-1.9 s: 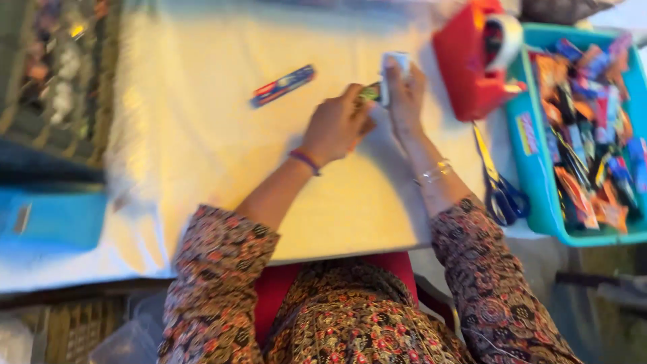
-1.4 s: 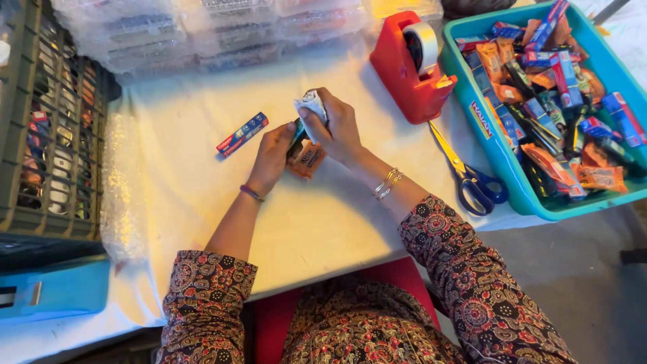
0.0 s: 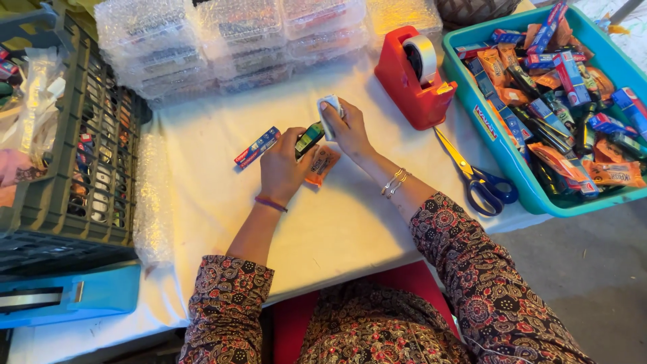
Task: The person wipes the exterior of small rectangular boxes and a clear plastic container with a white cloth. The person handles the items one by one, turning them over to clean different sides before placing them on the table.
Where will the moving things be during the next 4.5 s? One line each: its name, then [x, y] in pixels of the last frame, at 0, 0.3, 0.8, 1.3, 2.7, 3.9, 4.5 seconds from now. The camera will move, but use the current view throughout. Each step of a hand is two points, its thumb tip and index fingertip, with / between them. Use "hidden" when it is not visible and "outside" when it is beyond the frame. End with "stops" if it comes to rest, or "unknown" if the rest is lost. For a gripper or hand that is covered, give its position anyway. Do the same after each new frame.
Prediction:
white cloth: [328, 113] [327, 112] [323, 115] [328, 117] [277, 144] [311, 111] [315, 112]
small dark green bottle: [308, 139] [310, 140] [308, 145] [305, 138] [252, 134] [304, 133] [301, 132]
left hand: [319, 139]/[303, 133] [305, 135]/[308, 156] [298, 134]/[310, 143] [313, 136]/[305, 135] [249, 128]/[261, 121] [312, 136]/[300, 132] [289, 123]/[292, 131]
right hand: [322, 105]/[323, 116] [319, 106]/[321, 118] [317, 112]/[316, 119] [327, 106]/[327, 99] [280, 149]/[269, 144] [313, 108]/[311, 121] [314, 105]/[315, 116]

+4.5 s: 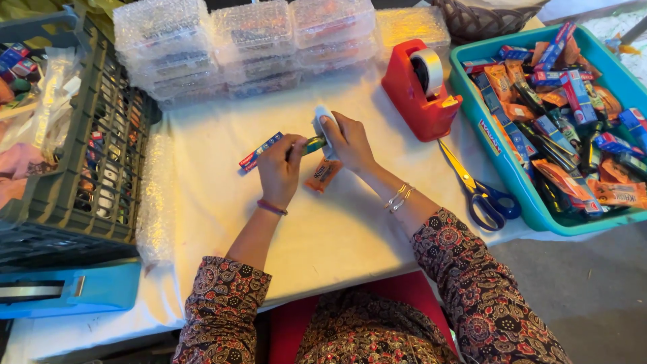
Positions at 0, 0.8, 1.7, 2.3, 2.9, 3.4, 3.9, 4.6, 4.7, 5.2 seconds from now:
white cloth: [325, 125] [347, 114] [334, 111] [347, 119] [343, 112] [347, 106] [351, 98] [310, 120] [297, 129] [288, 127]
small dark green bottle: [310, 146] [300, 150] [286, 156] stops
clear plastic container: hidden outside outside outside [322, 212] [303, 134] [297, 136] [294, 134] [290, 132] [297, 128]
left hand: [299, 137]/[302, 144] [296, 152]/[286, 146] outside outside [317, 244]/[311, 199] [317, 171]/[281, 124] [276, 144]/[256, 124] [261, 139]/[262, 131] stops
right hand: [324, 119]/[324, 129] [340, 112]/[351, 106] [333, 123]/[332, 116] [352, 121]/[348, 111] [345, 111]/[346, 102] [348, 103]/[344, 101] [363, 93]/[360, 87] [300, 147]/[310, 109] [291, 159]/[293, 123] [284, 164]/[282, 127]

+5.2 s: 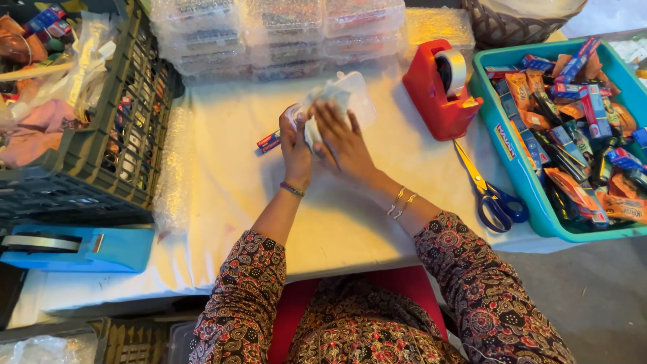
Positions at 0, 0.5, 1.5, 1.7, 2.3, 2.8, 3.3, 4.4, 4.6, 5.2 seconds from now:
white cloth: [326, 106] [335, 102] [353, 90] [318, 107] [329, 106] [309, 115] [309, 114] [331, 97] [341, 93] [293, 142]
clear plastic container: [332, 109] [329, 113] [327, 121] [330, 112] [293, 108] [326, 112] [285, 104] [313, 125] [305, 120] [306, 109]
left hand: [299, 117]/[298, 106] [302, 118]/[301, 109] [302, 120]/[300, 110] [293, 120]/[296, 116] [251, 115]/[260, 106] [272, 119]/[289, 109] [234, 112]/[247, 104] [288, 120]/[289, 112] [276, 116]/[277, 107] [252, 119]/[266, 107]
right hand: [318, 141]/[320, 106] [324, 136]/[329, 101] [339, 119]/[352, 86] [312, 147]/[317, 110] [323, 137]/[322, 101] [303, 153]/[301, 116] [306, 153]/[298, 118] [321, 139]/[321, 100] [331, 126]/[336, 88] [297, 178]/[285, 144]

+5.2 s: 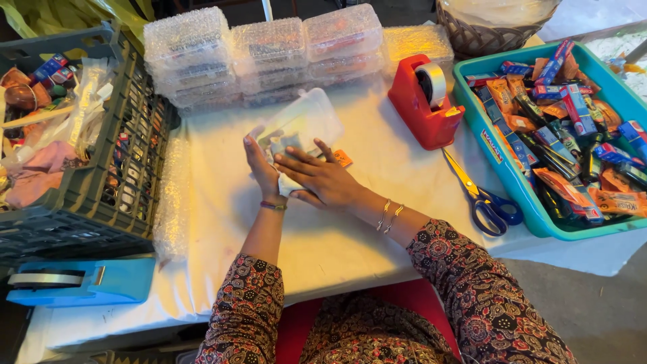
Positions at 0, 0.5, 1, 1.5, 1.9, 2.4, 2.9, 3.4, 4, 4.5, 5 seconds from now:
white cloth: [286, 160] [311, 120] [318, 119] [289, 147] [319, 131] [311, 150] [296, 128] [312, 151] [333, 158] [297, 155] [320, 141]
clear plastic container: [297, 127] [313, 133] [278, 128] [305, 132] [306, 139] [277, 127] [323, 134] [306, 137] [321, 146] [297, 131] [313, 135]
left hand: [246, 141]/[259, 129] [284, 138]/[285, 132] [244, 135]/[248, 129] [256, 144]/[272, 134] [274, 141]/[281, 137] [236, 139]/[246, 129] [279, 146]/[286, 136] [262, 137]/[273, 134] [296, 140]/[299, 139] [250, 137]/[264, 131] [282, 145]/[286, 137]
right hand: [292, 194]/[278, 162] [307, 163]/[301, 128] [314, 154]/[312, 120] [296, 181]/[280, 160] [311, 151]/[306, 121] [308, 159]/[302, 129] [301, 168]/[288, 143] [319, 180]/[300, 147] [325, 149]/[340, 129] [302, 178]/[293, 153] [306, 164]/[311, 143]

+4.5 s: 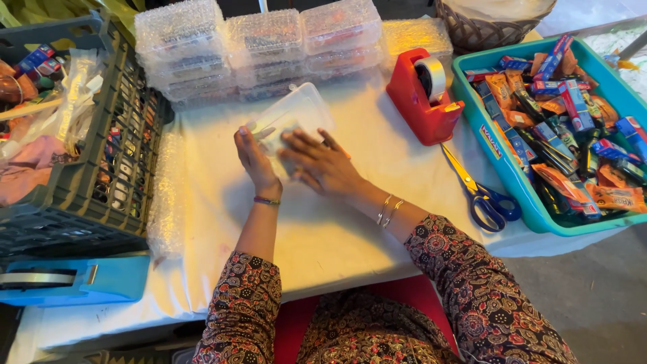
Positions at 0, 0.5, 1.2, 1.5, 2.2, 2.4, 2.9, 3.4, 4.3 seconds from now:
white cloth: [290, 150] [313, 135] [324, 128] [293, 150] [337, 112] [334, 111] [331, 114] [333, 116] [331, 111]
clear plastic container: [290, 125] [306, 130] [303, 140] [310, 129] [364, 107] stops
left hand: [241, 131]/[256, 126] [275, 139]/[279, 132] [271, 137]/[281, 132] [258, 131]/[279, 125] [303, 296]/[296, 290] [296, 298]/[287, 290] [304, 305]/[294, 295] stops
right hand: [296, 173]/[286, 147] [300, 159]/[304, 137] [318, 143]/[309, 119] [302, 182]/[284, 143] [339, 129]/[327, 103] stops

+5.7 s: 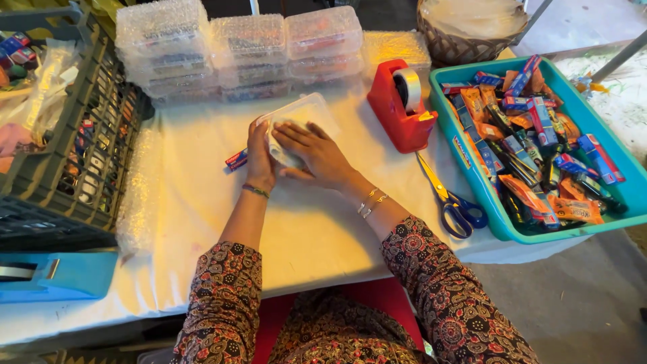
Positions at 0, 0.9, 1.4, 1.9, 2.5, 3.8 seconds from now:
white cloth: [284, 147] [320, 134] [308, 141] [293, 144] [297, 138] [277, 157]
clear plastic container: [296, 126] [306, 138] [309, 133] [313, 131] [313, 137] [280, 118]
left hand: [264, 125]/[272, 117] [281, 131]/[284, 120] [276, 131]/[282, 121] [274, 132]/[283, 124] [275, 134]/[284, 127] [239, 128]/[251, 120]
right hand: [283, 174]/[276, 131] [316, 135]/[313, 113] [305, 146]/[298, 127] [294, 159]/[285, 142] [297, 158]/[286, 144] [284, 173]/[269, 159]

